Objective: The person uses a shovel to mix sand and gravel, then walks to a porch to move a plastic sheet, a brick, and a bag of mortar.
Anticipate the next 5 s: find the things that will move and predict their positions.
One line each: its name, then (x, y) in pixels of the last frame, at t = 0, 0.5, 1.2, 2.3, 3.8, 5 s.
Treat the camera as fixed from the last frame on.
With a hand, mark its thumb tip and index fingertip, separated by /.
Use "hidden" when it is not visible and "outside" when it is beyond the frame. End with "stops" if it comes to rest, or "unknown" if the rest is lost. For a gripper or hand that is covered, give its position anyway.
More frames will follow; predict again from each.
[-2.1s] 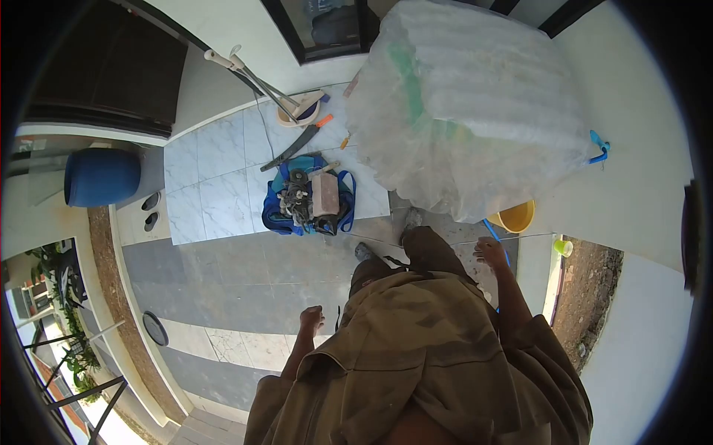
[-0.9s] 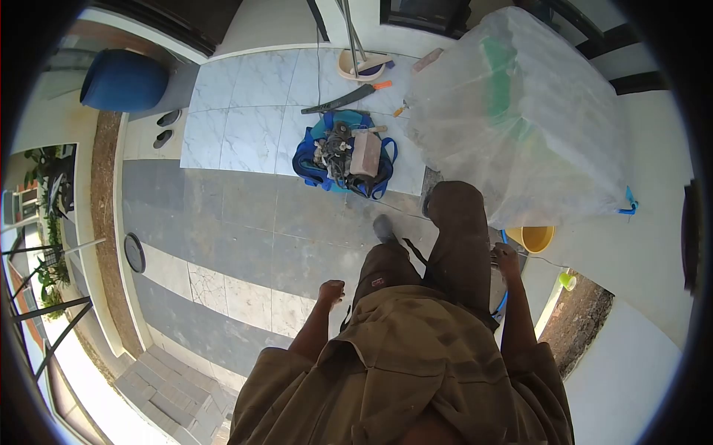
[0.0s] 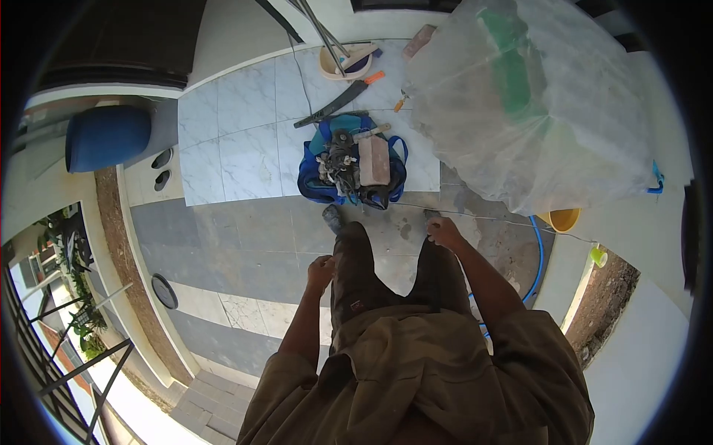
blue tool bag with tools and a brick: (351, 162) (351, 162) (350, 139) (360, 121) stops
translucent white plastic sheet: (533, 106) (533, 106) (533, 106) (533, 106) (552, 85) (528, 180)
left hand: (334, 256)/(333, 255) (303, 188)/(293, 185) (319, 141)/(315, 142) (369, 217)/(367, 219) (537, 59)/(516, 58) (369, 277)/(373, 278)
right hand: (429, 227)/(428, 226) (397, 164)/(406, 158) (387, 121)/(387, 123) (480, 265)/(477, 265) (656, 127)/(653, 133) (578, 223)/(581, 212)

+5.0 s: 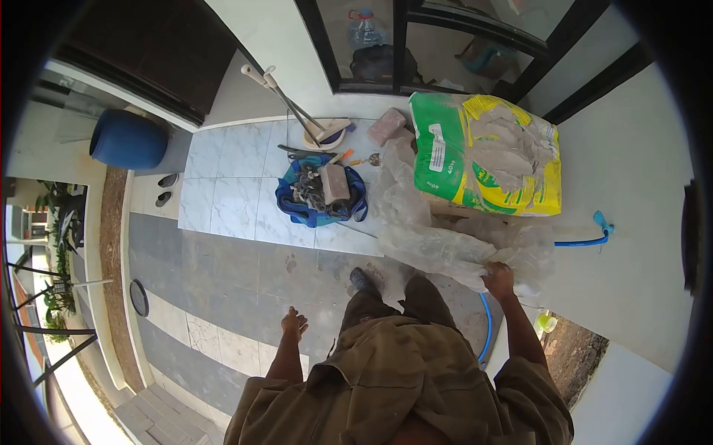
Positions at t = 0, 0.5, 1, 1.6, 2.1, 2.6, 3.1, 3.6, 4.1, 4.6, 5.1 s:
translucent white plastic sheet: (451, 245) (453, 240) (450, 265) (444, 242) (447, 241) (457, 249) stops
left hand: (293, 306)/(299, 310) (344, 306)/(343, 306) (299, 291)/(301, 292) (313, 280)/(314, 281) (352, 225)/(350, 226) (440, 163)/(433, 171) (440, 166)/(436, 170) (451, 159)/(447, 158) (436, 161)/(423, 163) (321, 297)/(323, 304) (279, 261)/(282, 262)
right hand: (482, 277)/(485, 266) (482, 260)/(486, 252) (480, 295)/(481, 287) (490, 256)/(494, 245) (504, 223)/(510, 219) (555, 210)/(565, 222) (557, 194)/(553, 196) (561, 199)/(556, 203) (557, 201)/(552, 201) (550, 218)/(550, 221) (438, 279)/(444, 278)

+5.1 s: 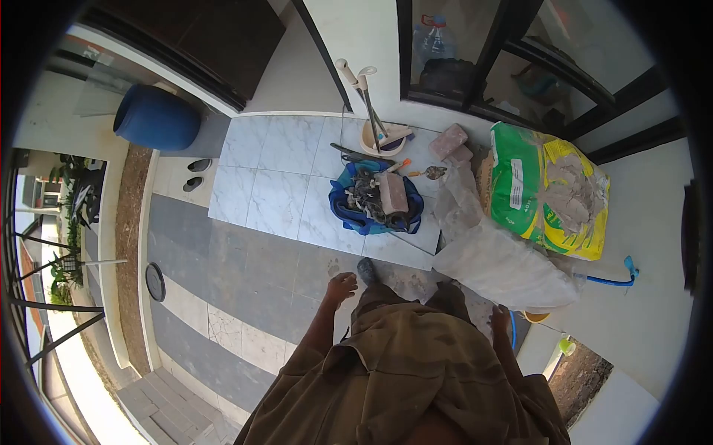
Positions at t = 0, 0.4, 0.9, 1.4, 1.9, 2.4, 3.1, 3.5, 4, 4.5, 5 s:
blue tool bag with tools and a brick: (375, 198) (375, 198) (375, 198) (379, 196) (373, 195) (330, 192) (352, 171) stops
left hand: (352, 278)/(352, 278) (305, 265)/(307, 266) (339, 217)/(337, 220) (343, 196)/(335, 198) (337, 198)/(335, 196) (297, 186)/(294, 186) (324, 193)/(324, 194) (409, 183)/(408, 184) (502, 128)/(489, 129) (529, 139)/(521, 144) (531, 134)/(523, 138)
right hand: (494, 304)/(497, 303) (473, 276)/(476, 273) (430, 218)/(431, 220) (415, 190)/(424, 189) (394, 199)/(396, 197) (347, 191)/(347, 189) (380, 218)/(384, 214) (483, 270)/(484, 269) (530, 216)/(518, 229) (534, 203)/(526, 217) (533, 201)/(530, 215)

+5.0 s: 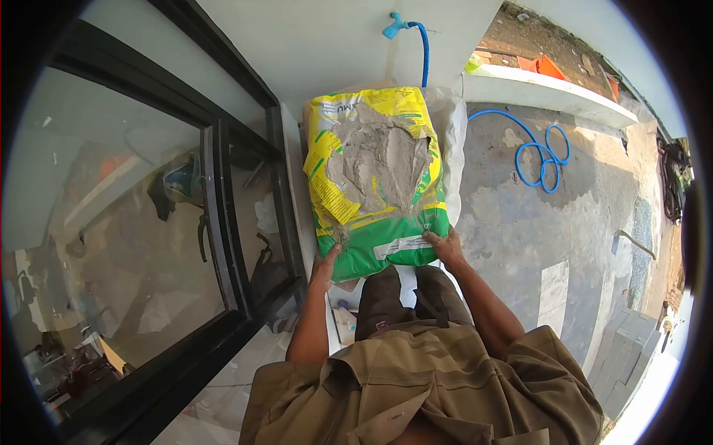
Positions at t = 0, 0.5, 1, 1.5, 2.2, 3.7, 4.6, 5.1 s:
translucent white plastic sheet: (451, 150) (451, 150) (451, 150) (451, 150) (451, 150) (451, 150) (480, 129) (465, 125)
open green and yellow mortar bag: (375, 180) (374, 185) (380, 180) (382, 184) (384, 176) (396, 186) (373, 194) (373, 192)
left hand: (338, 246)/(337, 244) (326, 246)/(328, 248) (326, 275)/(344, 260) (379, 258)/(379, 252) (384, 257)/(386, 254) (377, 251)/(380, 252) (377, 259)/(385, 257) (377, 258)/(387, 256)
right hand: (425, 235)/(432, 224) (418, 243)/(425, 229) (421, 251)/(423, 239) (392, 89)/(397, 92) (410, 95)/(416, 104) (418, 93)/(426, 105) (496, 115)/(494, 111) (477, 109)/(483, 105)

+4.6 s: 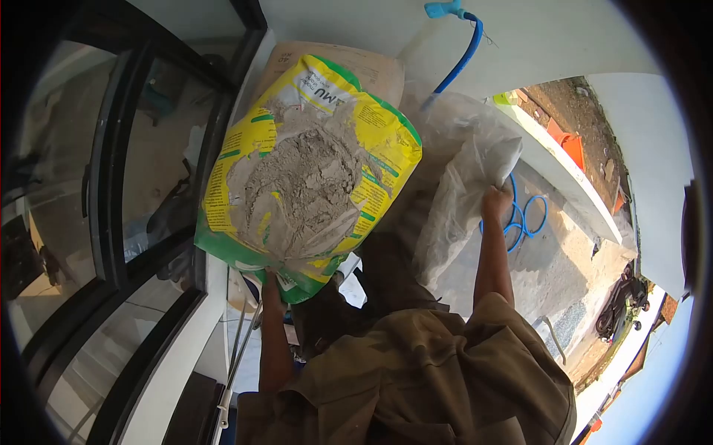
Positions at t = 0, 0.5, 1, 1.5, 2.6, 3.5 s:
translucent white plastic sheet: (462, 184) (450, 159) (451, 170) stops
open green and yellow mortar bag: (305, 180) (307, 179) (301, 181) (286, 203) (287, 203) (290, 198)
left hand: (266, 270)/(278, 266) (266, 268)/(280, 265) (256, 272)/(269, 264) (234, 262)/(250, 251) (237, 270)/(258, 262) (244, 276)/(264, 270)
right hand: (489, 186)/(491, 179) (474, 159)/(485, 159) (388, 80)/(393, 82) (328, 88)/(332, 94) (325, 80)/(337, 86) (320, 75)/(337, 77)

